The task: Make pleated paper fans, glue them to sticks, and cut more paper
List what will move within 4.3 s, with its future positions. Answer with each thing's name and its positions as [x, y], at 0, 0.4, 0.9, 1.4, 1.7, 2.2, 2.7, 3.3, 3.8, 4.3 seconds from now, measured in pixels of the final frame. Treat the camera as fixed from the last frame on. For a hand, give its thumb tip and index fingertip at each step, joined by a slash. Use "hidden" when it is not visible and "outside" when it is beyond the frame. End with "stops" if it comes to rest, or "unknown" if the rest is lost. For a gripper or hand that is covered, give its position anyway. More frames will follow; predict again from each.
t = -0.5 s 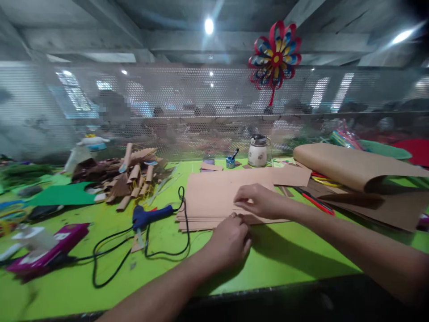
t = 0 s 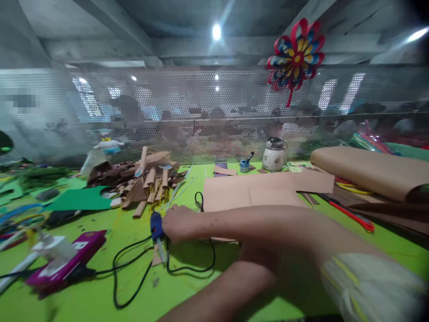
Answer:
blue hot glue gun: [157, 224] [163, 206] [345, 125] [378, 154] [388, 156] [272, 102] [338, 90] [325, 189] [330, 225] [324, 220]
right hand: [171, 236]/[170, 232] [170, 218]/[170, 211] [339, 128]/[322, 132] [365, 158]/[357, 160] [375, 158]/[369, 161] [267, 108]/[267, 111] [323, 106]/[323, 112] [323, 194]/[321, 205] [341, 240]/[327, 238] [333, 233]/[320, 236]

